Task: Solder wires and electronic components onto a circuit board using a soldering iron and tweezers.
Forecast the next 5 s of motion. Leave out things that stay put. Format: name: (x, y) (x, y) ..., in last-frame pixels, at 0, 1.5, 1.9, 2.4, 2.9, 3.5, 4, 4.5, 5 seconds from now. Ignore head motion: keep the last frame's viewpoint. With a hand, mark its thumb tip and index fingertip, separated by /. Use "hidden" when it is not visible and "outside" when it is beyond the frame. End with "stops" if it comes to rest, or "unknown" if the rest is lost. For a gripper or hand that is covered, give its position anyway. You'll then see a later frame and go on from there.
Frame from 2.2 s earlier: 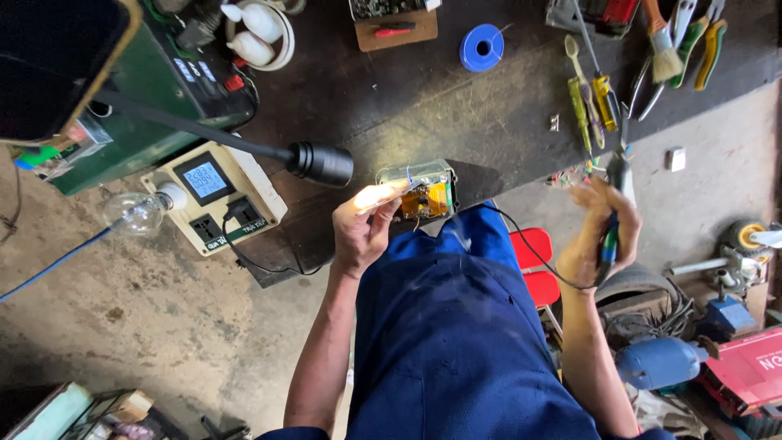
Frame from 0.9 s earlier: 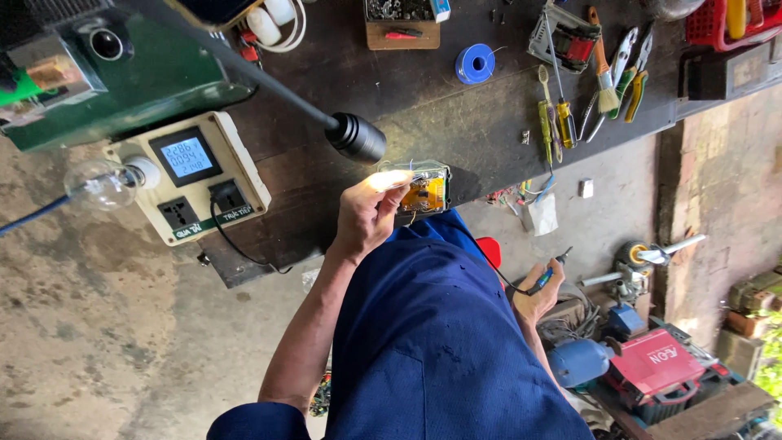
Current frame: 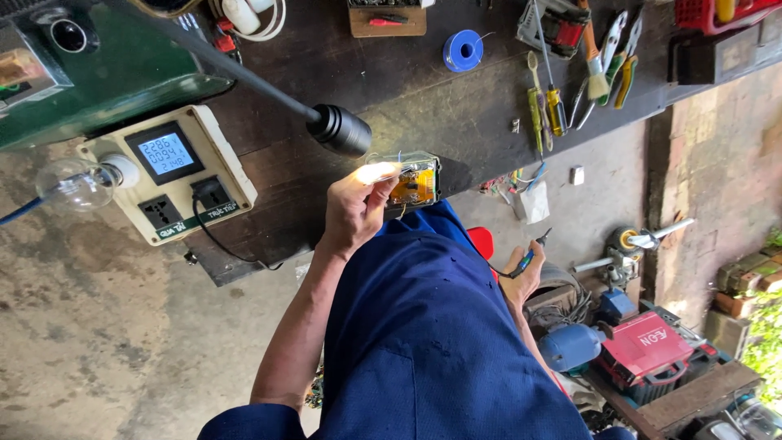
blue-handled soldering iron: (529, 257) (527, 255) (529, 254) (545, 223) (481, 176) (438, 98) (454, 160) (469, 120) (443, 121)
metal tweezers: (381, 181) (393, 179) (392, 179) (391, 176) (348, 183) (332, 222) (316, 180) (331, 207) (319, 177)
open battery pack with yellow circuit board: (407, 181) (407, 181) (407, 181) (407, 181) (407, 181) (371, 173) (377, 174) (370, 183) (387, 182)
left hand: (401, 174)/(398, 176) (405, 174)/(405, 177) (406, 176)/(403, 175) (402, 177)/(400, 177) (347, 153)/(355, 146) (336, 221)/(344, 217) (302, 159)/(307, 141) (328, 203)/(332, 197) (307, 183)/(306, 173)
right hand: (521, 250)/(532, 244) (515, 253)/(527, 247) (520, 251)/(533, 244) (519, 227)/(544, 220) (431, 199)/(467, 183) (391, 131)/(430, 109) (413, 199)/(440, 165) (426, 151)/(461, 132) (419, 152)/(428, 141)

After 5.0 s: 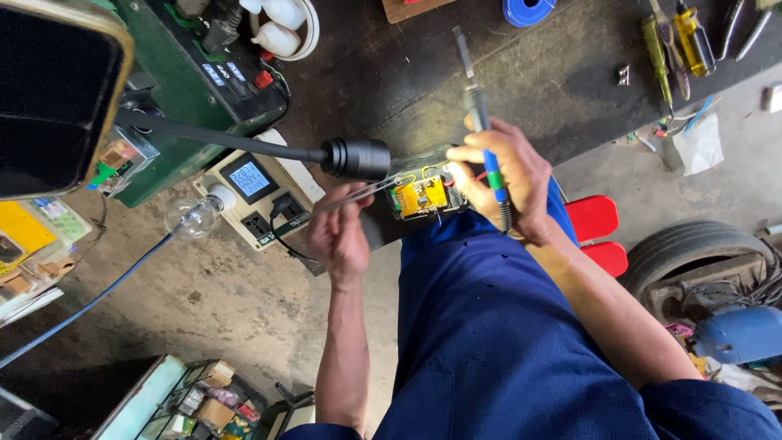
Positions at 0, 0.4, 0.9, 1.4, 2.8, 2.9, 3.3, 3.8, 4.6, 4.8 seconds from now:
blue-handled soldering iron: (480, 120) (459, 121) (453, 129) (453, 131) (460, 129) (474, 138) (536, 171) (506, 163) (499, 157) (499, 156)
metal tweezers: (360, 194) (394, 167) (386, 173) (366, 177) (368, 185) stops
left hand: (350, 202)/(347, 192) (353, 179)/(357, 173) (382, 175)/(376, 156) (380, 178)/(372, 157) (382, 185)/(378, 176) (385, 185)/(380, 174) (379, 190)/(372, 166) (385, 185)/(378, 167) stops
right hand: (455, 160)/(461, 149) (432, 166)/(445, 129) (436, 168)/(439, 130) (429, 172)/(438, 132) (433, 171)/(441, 137) (450, 162)/(456, 139) (527, 175)/(535, 164) (495, 166)/(496, 161) (482, 156)/(482, 158) (482, 157)/(482, 156)

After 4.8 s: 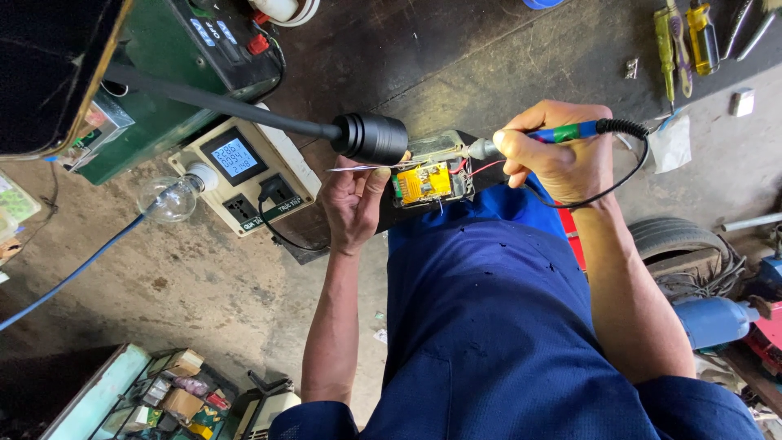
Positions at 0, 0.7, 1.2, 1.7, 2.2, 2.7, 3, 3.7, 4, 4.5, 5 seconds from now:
blue-handled soldering iron: (519, 141) (512, 159) (509, 158) (511, 159) (510, 161) (552, 154) (660, 150) (714, 257) (670, 246) (660, 240) (657, 232)
metal tweezers: (374, 166) (375, 167) (375, 167) (376, 166) (383, 171) (388, 173) (388, 173) (379, 183) stops
left hand: (392, 169)/(386, 154) (392, 169)/(386, 152) (395, 170)/(390, 154) (396, 170)/(388, 147) (399, 173)/(397, 163) (399, 177)/(399, 168) (400, 178)/(399, 170) (386, 187)/(393, 171) (391, 182)/(393, 174) stops
right hand: (501, 141)/(501, 140) (497, 162)/(499, 155) (496, 163)/(497, 156) (496, 163)/(498, 156) (498, 163)/(499, 158) (540, 157)/(543, 149) (651, 144)/(651, 134) (724, 231)/(722, 229) (673, 226)/(677, 223) (660, 226)/(665, 221) (653, 221)/(658, 216)

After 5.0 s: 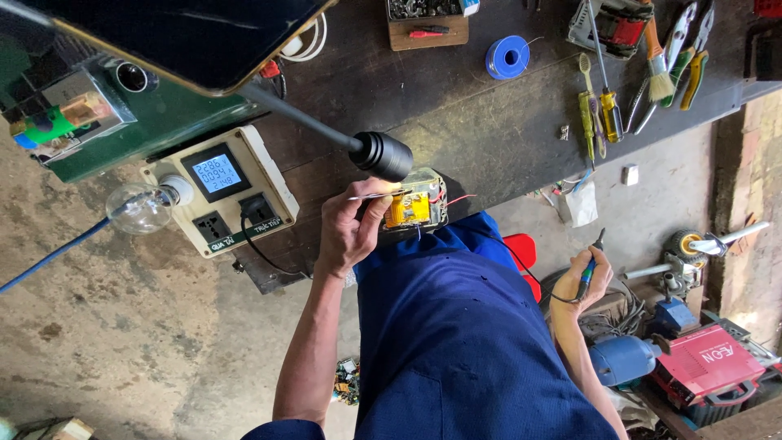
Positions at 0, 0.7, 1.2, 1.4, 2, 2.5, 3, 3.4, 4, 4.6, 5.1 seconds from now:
blue-handled soldering iron: (591, 264) (583, 262) (584, 262) (584, 262) (584, 262) (585, 262) (582, 243) (508, 209) (530, 190) (537, 212) (519, 202)
metal tweezers: (379, 196) (378, 194) (378, 195) (378, 194) (380, 194) (380, 191) (335, 212) (355, 241) (392, 237) (433, 245) (467, 233)
open battery pack with yellow circuit board: (413, 203) (413, 203) (413, 203) (413, 203) (413, 203) (413, 203) (413, 203) (411, 202) (437, 189) (454, 185) (454, 185)
left hand: (387, 196)/(391, 188) (390, 194)/(392, 187) (388, 196)/(392, 188) (389, 195)/(390, 189) (391, 193)/(393, 188) (393, 192)/(395, 185) (330, 209)/(337, 203) (354, 240)/(357, 238) (388, 236)/(390, 235) (440, 245)/(442, 239) (475, 233)/(483, 223)
right hand: (588, 254)/(591, 250) (581, 254)/(584, 251) (581, 253)/(584, 251) (582, 254)/(584, 251) (582, 253)/(584, 250) (582, 251)/(584, 248) (573, 235)/(568, 235) (451, 230)/(488, 226) (478, 206)/(510, 199) (487, 226)/(518, 237) (486, 217)/(502, 227)

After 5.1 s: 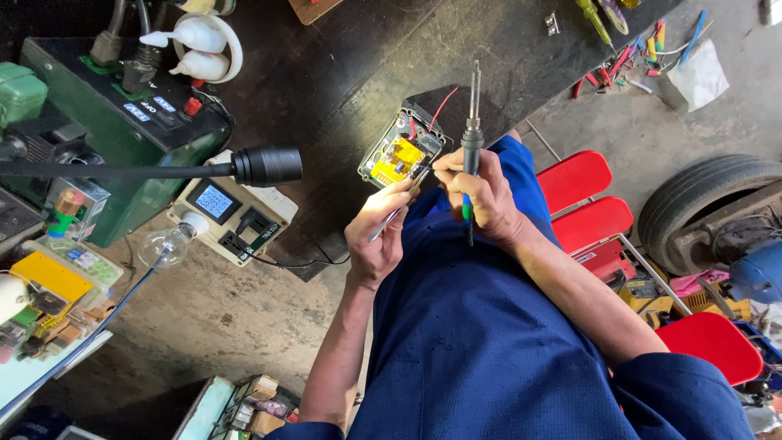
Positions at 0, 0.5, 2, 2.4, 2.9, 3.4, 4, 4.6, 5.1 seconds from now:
blue-handled soldering iron: (472, 149) (469, 147) (550, 158) (538, 183) (500, 183) (497, 180) (496, 179) (514, 182) (523, 174)
metal tweezers: (395, 210) (393, 200) (391, 205) (398, 208) (406, 203) (407, 203) (406, 198) (409, 192) (416, 184)
left hand: (405, 208)/(410, 195) (404, 196)/(412, 184) (406, 197)/(396, 185) (416, 185)/(399, 194) (417, 188)/(412, 180) (420, 188)/(417, 178) (415, 187)/(409, 176) (426, 177)/(421, 164) (434, 177)/(428, 163)
right hand: (441, 177)/(453, 186) (438, 172)/(449, 184) (543, 180)/(554, 152) (546, 192)/(544, 174) (501, 186)/(497, 174) (493, 182)/(489, 173) (491, 181)/(491, 171) (512, 183)/(510, 172) (518, 174)/(517, 164)

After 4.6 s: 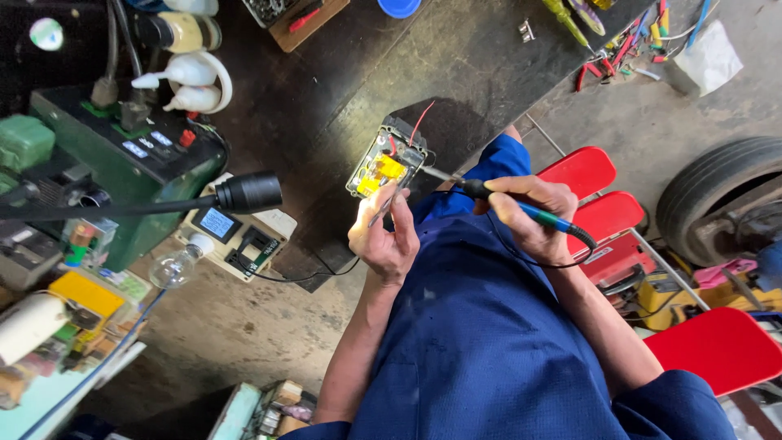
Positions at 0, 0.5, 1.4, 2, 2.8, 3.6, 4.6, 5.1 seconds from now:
blue-handled soldering iron: (489, 194) (497, 186) (546, 178) (557, 166) (553, 108) (544, 107) (528, 165) (507, 164)
metal tweezers: (385, 210) (391, 203) (398, 202) (372, 237) (388, 246) (396, 247) (416, 241) (432, 228)
left hand: (401, 195)/(395, 183) (409, 194)/(401, 182) (410, 194)/(404, 179) (380, 237)/(385, 231) (403, 238)/(395, 233) (413, 235)/(401, 229) (421, 224)/(418, 225) (415, 226)/(431, 219)
right hand: (486, 196)/(484, 185) (492, 186)/(490, 176) (554, 182)/(546, 169) (575, 176)/(565, 160) (578, 114)/(570, 105) (565, 107)/(553, 102) (536, 166)/(534, 158) (502, 164)/(502, 154)

